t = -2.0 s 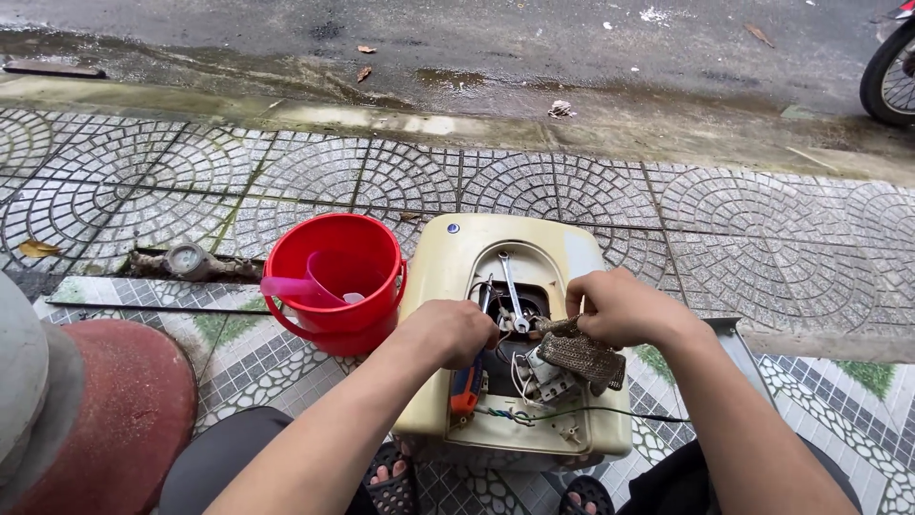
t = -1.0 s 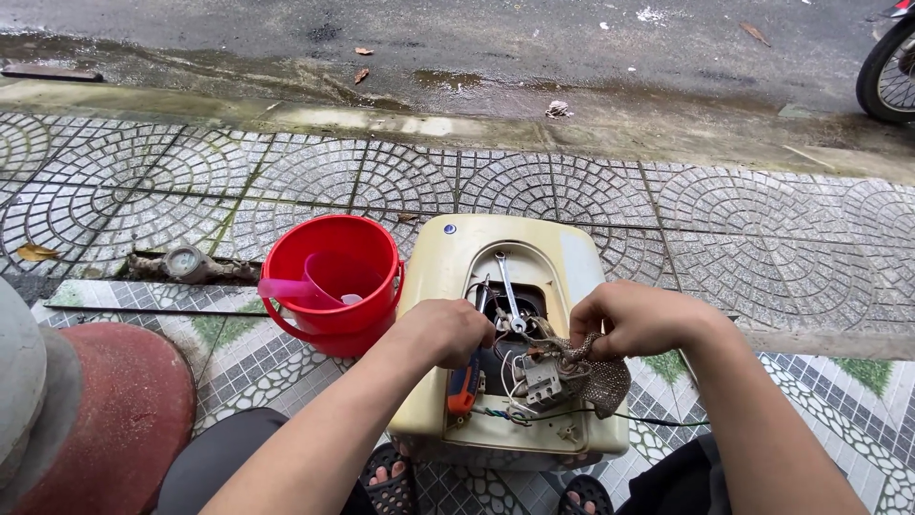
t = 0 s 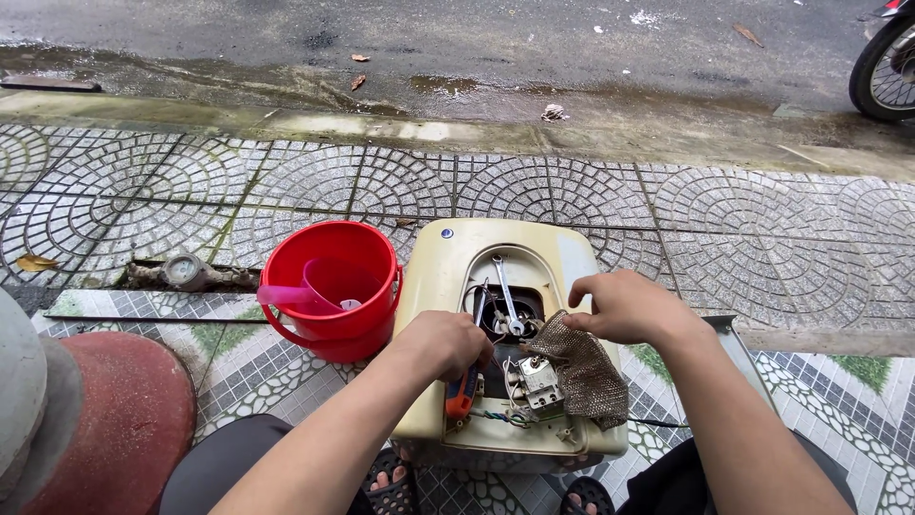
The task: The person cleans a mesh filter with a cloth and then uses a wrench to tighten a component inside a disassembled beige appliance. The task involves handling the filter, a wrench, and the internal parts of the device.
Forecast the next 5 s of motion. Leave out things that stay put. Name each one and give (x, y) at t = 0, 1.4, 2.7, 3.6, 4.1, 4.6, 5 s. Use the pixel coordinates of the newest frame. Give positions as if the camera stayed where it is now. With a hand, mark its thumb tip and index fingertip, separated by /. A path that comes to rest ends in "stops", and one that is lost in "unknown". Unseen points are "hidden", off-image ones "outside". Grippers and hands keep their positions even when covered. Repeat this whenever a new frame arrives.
brown mesh cloth: (583, 372) (582, 393) (579, 395) (573, 393) stops
right hand: (571, 320)/(575, 315) (544, 324)/(543, 318) (523, 322)/(525, 321) (523, 313)/(527, 317) (518, 310)/(520, 317) (536, 330)/(543, 315) (565, 329)/(561, 321)

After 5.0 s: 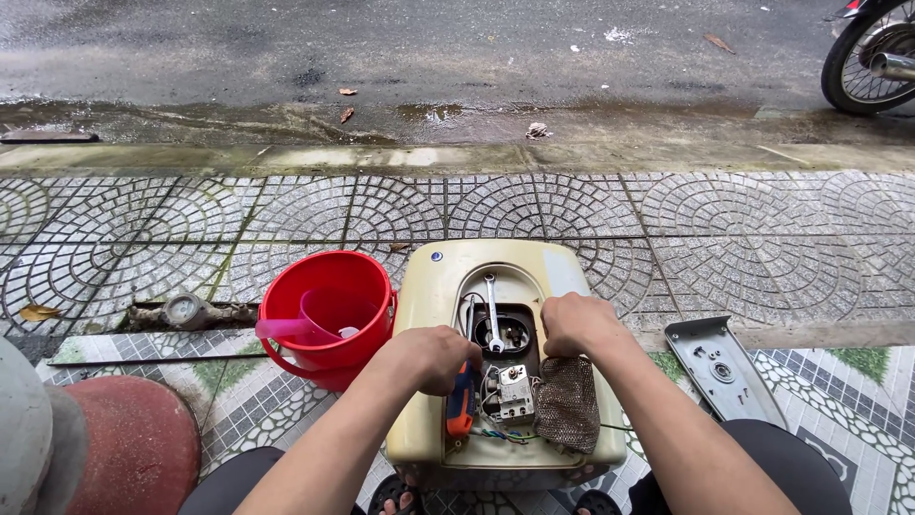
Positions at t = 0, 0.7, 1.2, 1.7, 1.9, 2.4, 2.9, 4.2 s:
left hand: (438, 373)/(475, 372) (442, 371)/(478, 370) (445, 383)/(479, 371) (452, 385)/(477, 368) (457, 382)/(479, 364) (469, 374)/(479, 362) (468, 328)/(481, 320) (476, 316)/(480, 315)
right hand: (557, 342)/(553, 334) (522, 336)/(523, 317) (517, 335)/(520, 331) (511, 330)/(519, 333) (505, 330)/(517, 335) (500, 333)/(512, 331) (500, 328)/(512, 332) (504, 336)/(509, 336)

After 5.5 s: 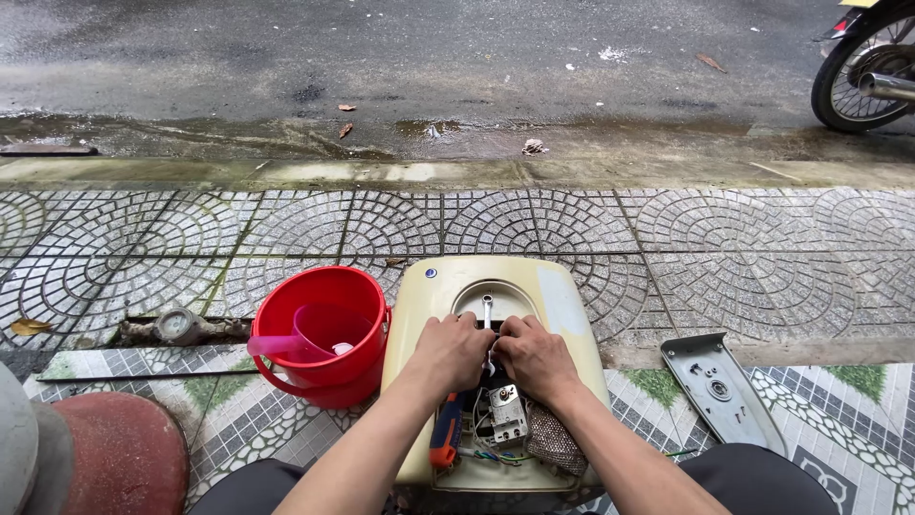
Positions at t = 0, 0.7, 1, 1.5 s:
left hand: (481, 355)/(482, 346) (477, 353)/(480, 344) (468, 350)/(470, 336) (462, 367)/(469, 345)

